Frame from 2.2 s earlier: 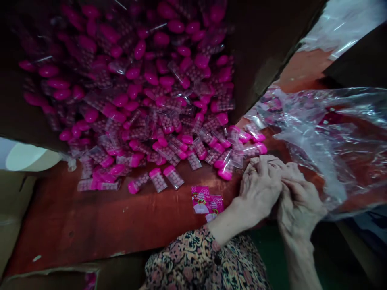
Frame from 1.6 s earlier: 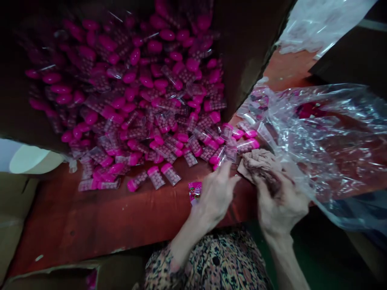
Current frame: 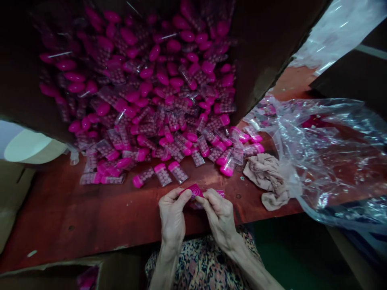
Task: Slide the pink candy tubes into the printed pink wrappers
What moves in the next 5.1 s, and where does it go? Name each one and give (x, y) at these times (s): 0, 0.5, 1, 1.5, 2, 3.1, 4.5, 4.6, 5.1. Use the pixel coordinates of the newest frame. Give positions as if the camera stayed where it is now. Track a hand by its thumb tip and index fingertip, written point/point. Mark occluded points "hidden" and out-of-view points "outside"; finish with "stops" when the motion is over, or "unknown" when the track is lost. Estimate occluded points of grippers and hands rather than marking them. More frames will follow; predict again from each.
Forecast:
printed pink wrapper: (194, 194) (182, 195) (176, 191) (153, 185) (158, 178) (166, 172) (171, 169) (174, 169) (179, 170)
pink-capped candy tube: (177, 172) (177, 172) (177, 172) (176, 171) (184, 182) (181, 183) (185, 183) (187, 183) (189, 185)
left hand: (191, 190)/(189, 192) (180, 187)/(176, 191) (181, 190)/(179, 187) (151, 178)/(150, 180) (152, 173)/(155, 170) (170, 171)/(173, 167) (180, 178)/(180, 178) (183, 179)/(183, 178) (185, 181)/(188, 180)
right hand: (201, 195)/(199, 208) (188, 197)/(188, 197) (187, 191)/(185, 200) (179, 177)/(180, 166) (182, 190)/(183, 182) (185, 190)/(181, 182) (190, 191)/(184, 179) (192, 191)/(186, 179) (192, 192)/(190, 174)

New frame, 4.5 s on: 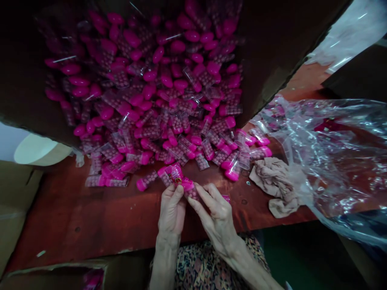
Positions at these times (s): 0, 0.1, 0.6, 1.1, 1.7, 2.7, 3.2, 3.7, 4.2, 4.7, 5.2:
beige cloth rag: (275, 183) (275, 183) (275, 183) (275, 183) (275, 183) (275, 183) (273, 174) (271, 178) (282, 181) (280, 186) (280, 186)
printed pink wrapper: (175, 174) (178, 174) (184, 176) (178, 179) (183, 181) (186, 188) hidden hidden hidden hidden hidden
printed pink wrapper: (226, 199) (226, 199) (226, 199) (226, 199) (226, 199) (226, 199) (226, 199) (226, 199) (226, 199) (228, 217) (225, 211)
left hand: (184, 185)/(185, 183) (188, 185)/(188, 184) (190, 188)/(193, 186) (184, 188)/(185, 187) (189, 190)/(192, 194) (195, 201)/(198, 206) unknown
right hand: (195, 198)/(188, 185) (197, 197)/(190, 185) (197, 199)/(195, 181) (191, 200)/(188, 184) (193, 197)/(192, 208) (191, 197)/(191, 213) (265, 178)/(266, 168) (288, 178)/(280, 174) (300, 180)/(293, 170) (223, 206)/(221, 204) (224, 207)/(216, 206)

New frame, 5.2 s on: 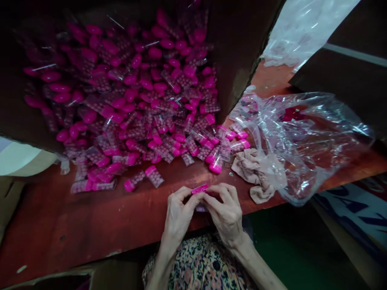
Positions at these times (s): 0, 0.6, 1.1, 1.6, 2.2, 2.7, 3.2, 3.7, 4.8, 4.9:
printed pink wrapper: (200, 195) (195, 190) (188, 186) (174, 186) (165, 186) (162, 188) (154, 191) (154, 191) (156, 184) (156, 183)
pink-capped candy tube: hidden hidden hidden hidden hidden hidden hidden (188, 169) (193, 177) (193, 177)
pink-capped candy tube: hidden hidden hidden hidden (206, 159) (211, 169) stops
pink-capped candy tube: hidden hidden hidden hidden hidden (178, 183) (164, 186) stops
pink-capped candy tube: hidden hidden hidden hidden (180, 169) (176, 172) (167, 169) stops
left hand: (202, 194)/(205, 197) (194, 185)/(192, 184) (187, 185)/(183, 185) (172, 181)/(170, 180) (165, 182)/(163, 180) (162, 182)/(161, 181) (150, 184)/(148, 182) (152, 183)/(150, 180) (151, 178)/(149, 173) (151, 177)/(149, 173)
right hand: (206, 196)/(199, 196) (204, 190)/(203, 204) (195, 193)/(191, 201) (221, 151)/(230, 136) (177, 174)/(190, 157) (191, 187)/(187, 174) (178, 178)/(176, 168) (182, 178)/(177, 168) (189, 183)/(199, 171) (190, 182)/(199, 170)

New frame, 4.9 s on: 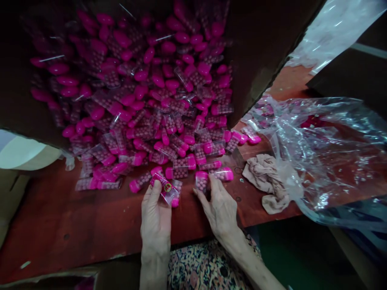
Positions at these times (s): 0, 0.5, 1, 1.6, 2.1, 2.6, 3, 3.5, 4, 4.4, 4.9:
printed pink wrapper: (166, 188) (167, 184) (174, 184) (177, 177) (180, 176) (189, 173) (192, 172) (178, 173) (175, 175) (175, 183) (172, 183)
pink-capped candy tube: (201, 181) (190, 201) (186, 203) (190, 196) (192, 193) (196, 191) (200, 192) (187, 195) (185, 196) (186, 205) (183, 205)
left hand: (158, 180)/(157, 176) (158, 175)/(160, 175) (167, 176)/(167, 178) (185, 180)/(183, 178) (188, 180)/(190, 177) (197, 185)/(200, 182) (199, 186)/(205, 183) (181, 178)/(189, 178) (176, 183)/(186, 180) (178, 189)/(190, 186) (170, 187)/(184, 183)
right hand: (199, 187)/(207, 174) (186, 209)/(187, 202) (183, 210)/(181, 202) (189, 202)/(183, 196) (192, 199)/(188, 190) (194, 198)/(188, 188) (198, 198)/(194, 189) (187, 201)/(186, 206) (191, 199)/(189, 213) (190, 206)/(188, 221) (188, 202)/(185, 218)

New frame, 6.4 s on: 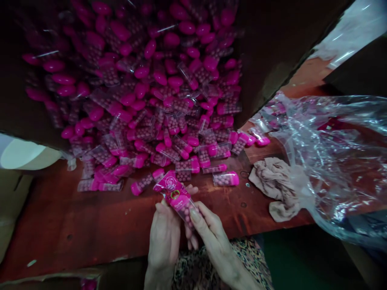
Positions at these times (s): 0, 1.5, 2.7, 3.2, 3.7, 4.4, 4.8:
printed pink wrapper: (174, 193) (176, 199) (173, 198) (169, 194) (169, 193) (171, 193) (180, 203)
pink-capped candy tube: (186, 209) (194, 207) (189, 206) (190, 205) (187, 207) (183, 211) (185, 210)
left hand: (162, 199)/(183, 188) (165, 196)/(159, 194) (152, 192)/(153, 188) (183, 203)/(184, 199) (176, 200)/(181, 197) (178, 201)/(185, 204) (188, 211)/(197, 210)
right hand: (191, 210)/(186, 225) (196, 209)/(188, 194) (194, 209)/(186, 193) (191, 213)/(186, 211) (188, 213)/(183, 209) (180, 219)/(177, 227) (182, 223)/(180, 240)

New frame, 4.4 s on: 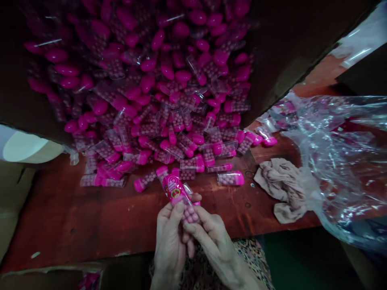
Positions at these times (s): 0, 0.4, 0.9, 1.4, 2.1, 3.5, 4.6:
beige cloth rag: (281, 186) (281, 186) (281, 186) (281, 186) (281, 186) (288, 183) (308, 178)
printed pink wrapper: (176, 192) (185, 202) (190, 205) (182, 196) (178, 203) hidden hidden
pink-capped candy tube: (187, 209) (189, 209) (191, 210) (185, 199) (180, 205) hidden hidden
left hand: (183, 200)/(190, 203) (193, 211)/(202, 210) (196, 218)/(202, 217) (185, 206)/(188, 199) (172, 190)/(174, 194) (241, 200)/(248, 184) (224, 179)/(231, 170)
right hand: (185, 218)/(181, 226) (187, 223)/(185, 239) (183, 223)/(192, 242) (194, 208)/(193, 201) (201, 209)/(189, 211) (298, 190)/(300, 175) (296, 204)/(292, 178)

